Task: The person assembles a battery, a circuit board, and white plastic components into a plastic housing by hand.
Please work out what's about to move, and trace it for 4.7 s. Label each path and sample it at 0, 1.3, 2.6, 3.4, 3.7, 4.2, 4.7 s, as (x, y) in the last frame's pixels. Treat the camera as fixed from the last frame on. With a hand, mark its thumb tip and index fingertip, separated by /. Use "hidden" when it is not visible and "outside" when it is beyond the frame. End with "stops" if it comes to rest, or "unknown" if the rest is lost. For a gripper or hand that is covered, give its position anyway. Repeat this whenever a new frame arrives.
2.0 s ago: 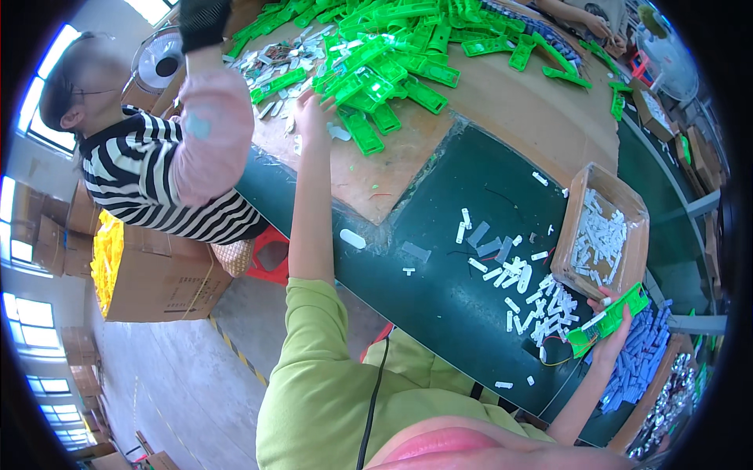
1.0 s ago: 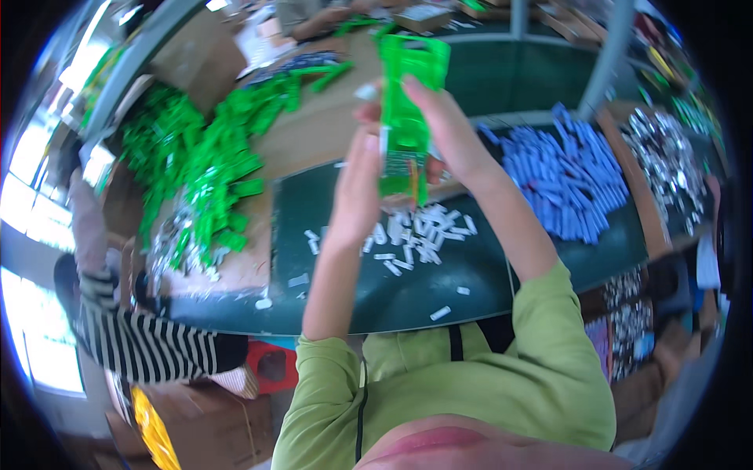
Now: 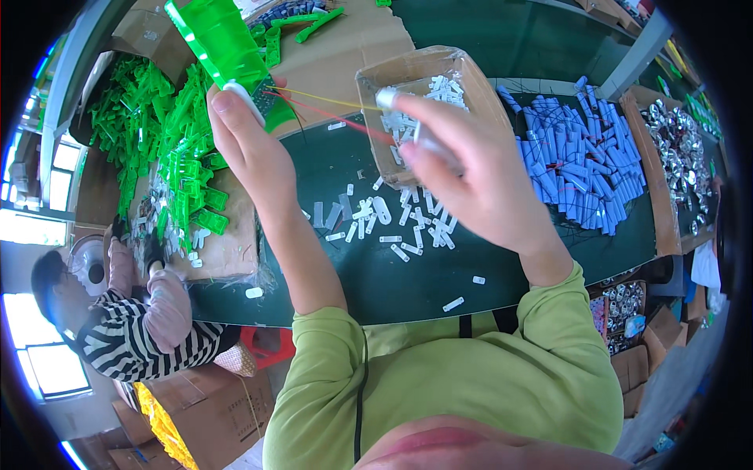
green plastic housing with wired circuit board: (231, 56) (449, 68) (409, 58) (376, 63) (377, 58) (373, 62) (385, 61)
left hand: (218, 94)/(258, 72) (429, 106)/(425, 113) (395, 78)/(402, 57) (378, 82)/(383, 63) (379, 83)/(379, 56) (380, 86)/(382, 63) (379, 78)/(383, 60)
right hand: (409, 161)/(397, 107) (530, 40)/(516, 37) (438, 73)/(442, 77) (395, 107)/(404, 105) (395, 108)/(401, 107) (394, 110)/(402, 110) (403, 99)/(417, 97)

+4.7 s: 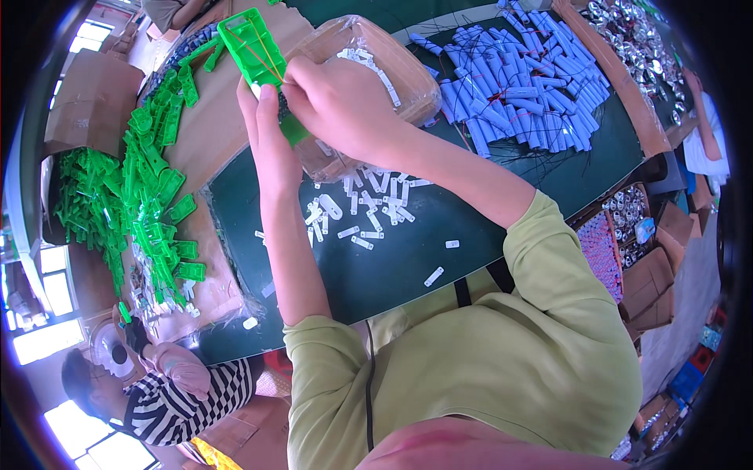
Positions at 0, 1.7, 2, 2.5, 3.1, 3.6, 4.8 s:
green plastic housing with wired circuit board: (260, 68) (237, 79) (249, 74) (290, 56) (304, 65) (301, 72) (176, 133)
blue cylindrical battery: hidden hidden outside (320, 64) (321, 56) (316, 58) (149, 114)
left hand: (258, 88)/(261, 66) (246, 97)/(245, 74) (263, 94)/(264, 67) (312, 96)/(284, 51) (325, 88)/(302, 59) (321, 92)/(305, 61) (164, 138)/(176, 124)
right hand: (290, 97)/(302, 89) (415, 43)/(418, 36) outside (310, 33)/(311, 22) (309, 25)/(321, 15) (302, 37)/(314, 28) (304, 43)/(304, 40)

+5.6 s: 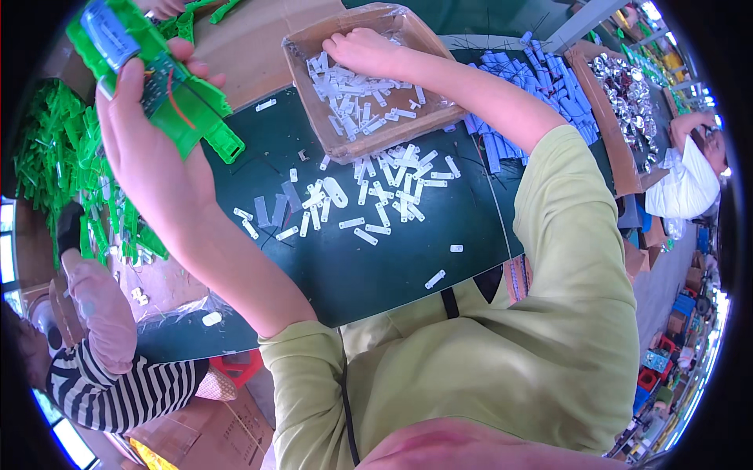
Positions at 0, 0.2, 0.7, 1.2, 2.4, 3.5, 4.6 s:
green plastic housing with wired circuit board: (146, 73) (151, 72) (179, 55) (251, 5) (322, 7) (313, 11) (329, 29)
blue cylindrical battery: (111, 34) (116, 31) (154, 14) outside outside outside (331, 20)
small white plastic strip: hidden hidden hidden hidden hidden (346, 13) outside
left hand: (127, 72)/(146, 52) (137, 67)/(156, 46) (169, 45)/(190, 28) (259, 27)/outside (322, 56)/(315, 11) (307, 47)/(310, 15) (329, 58)/(323, 31)
right hand: (344, 53)/(339, 47) (348, 60)/(340, 50) (340, 59)/(337, 52) (354, 53)/(349, 51) (337, 67)/(333, 58) (362, 20)/(359, 16) outside

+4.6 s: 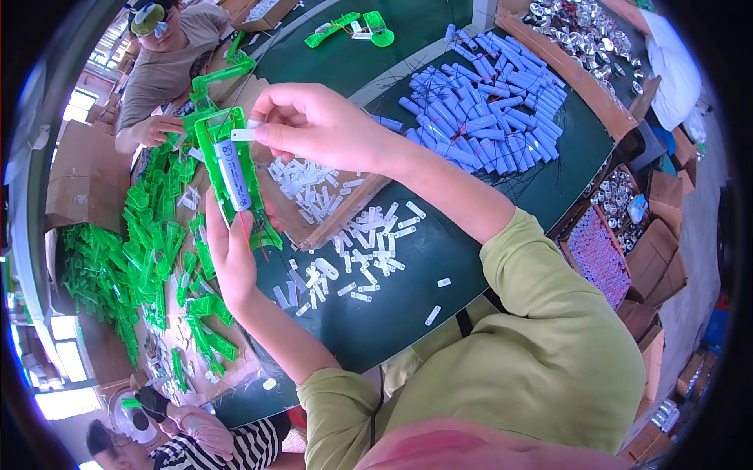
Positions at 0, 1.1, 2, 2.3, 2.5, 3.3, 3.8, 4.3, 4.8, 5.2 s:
green plastic housing with wired circuit board: (235, 182) (260, 170) (266, 172) (276, 163) (270, 170) (190, 223) (222, 199) (267, 144) (358, 61) (357, 56)
blue cylindrical battery: (233, 175) (271, 170) (275, 170) (282, 157) (274, 157) (163, 201) (209, 172) (254, 120) (353, 57) (353, 53)
small white plastic strip: (244, 135) (256, 110) (256, 113) (263, 107) (256, 104) hidden hidden hidden hidden hidden
left hand: (241, 209)/(237, 179) (268, 215)/(239, 176) (277, 214)/(244, 173) (285, 203)/(265, 169) (276, 202)/(270, 174) (178, 223)/(191, 206) (210, 211)/(218, 190) (266, 170)/(263, 156) (160, 246)/(158, 237) (221, 299)/(201, 301)
right hand: (254, 141)/(257, 137) (282, 112)/(274, 95) (277, 114)/(278, 98) (271, 108)/(284, 98) (269, 105)/(276, 93) (330, 146)/(329, 136) (264, 161)/(249, 126) (248, 133)/(242, 104) (337, 57)/(343, 55) (338, 43)/(337, 35)

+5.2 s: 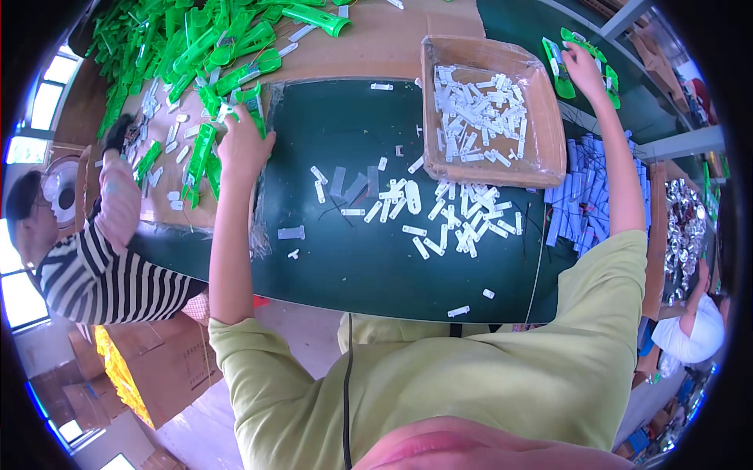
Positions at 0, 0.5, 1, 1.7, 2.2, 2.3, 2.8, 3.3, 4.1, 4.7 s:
green plastic housing with wired circuit board: (558, 68) (583, 81) stops
blue cylindrical battery: (555, 62) (582, 77) stops
green plastic housing with wired circuit board: (216, 106) (319, 92) (481, 81) (385, 18) (498, 42) (537, 74) (528, 80) (535, 100) (530, 110) (509, 85)
left hand: (259, 129)/(234, 114) (250, 66)/(276, 58) (469, 66)/(482, 38) outside (492, 62)/(497, 40) (527, 102)/(526, 75) (522, 112)/(517, 74) (521, 126)/(526, 79) (524, 131)/(524, 107) (473, 44)/(528, 89)
right hand: (563, 49)/(565, 43) (379, 139)/(356, 58) (534, 132)/(438, 121) (593, 213)/(597, 147) (635, 127)/(594, 103) (601, 89)/(566, 98) (593, 64)/(582, 56) (583, 73)/(580, 57) (605, 73)/(584, 49) (553, 75)/(544, 39)

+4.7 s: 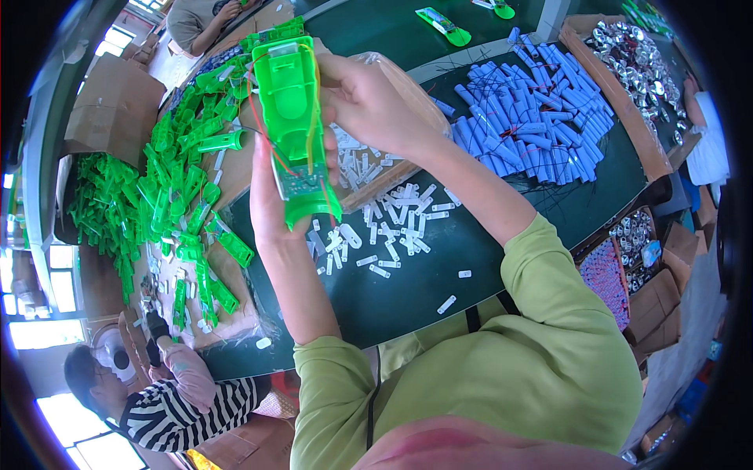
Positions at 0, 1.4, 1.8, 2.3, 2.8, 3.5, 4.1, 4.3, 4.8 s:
green plastic housing with wired circuit board: (294, 129) (298, 110) (270, 114) (272, 113) (278, 120) (277, 119) (275, 119) (279, 119) (307, 113)
left hand: (245, 136)/(314, 113) (312, 126)/(297, 96) (269, 123)/(271, 105) (279, 125)/(283, 107) (282, 134)/(285, 111) (273, 134)/(281, 107) (279, 135)/(280, 105) (282, 137)/(284, 105) (311, 140)/(313, 102)
right hand: (310, 91)/(288, 74) (304, 97)/(314, 97) (295, 135)/(307, 134) (292, 143)/(298, 141) (349, 91)/(354, 89) (440, 114)/(452, 103) (408, 99)/(409, 91) (412, 87)/(412, 74) (439, 28)/(422, 11)

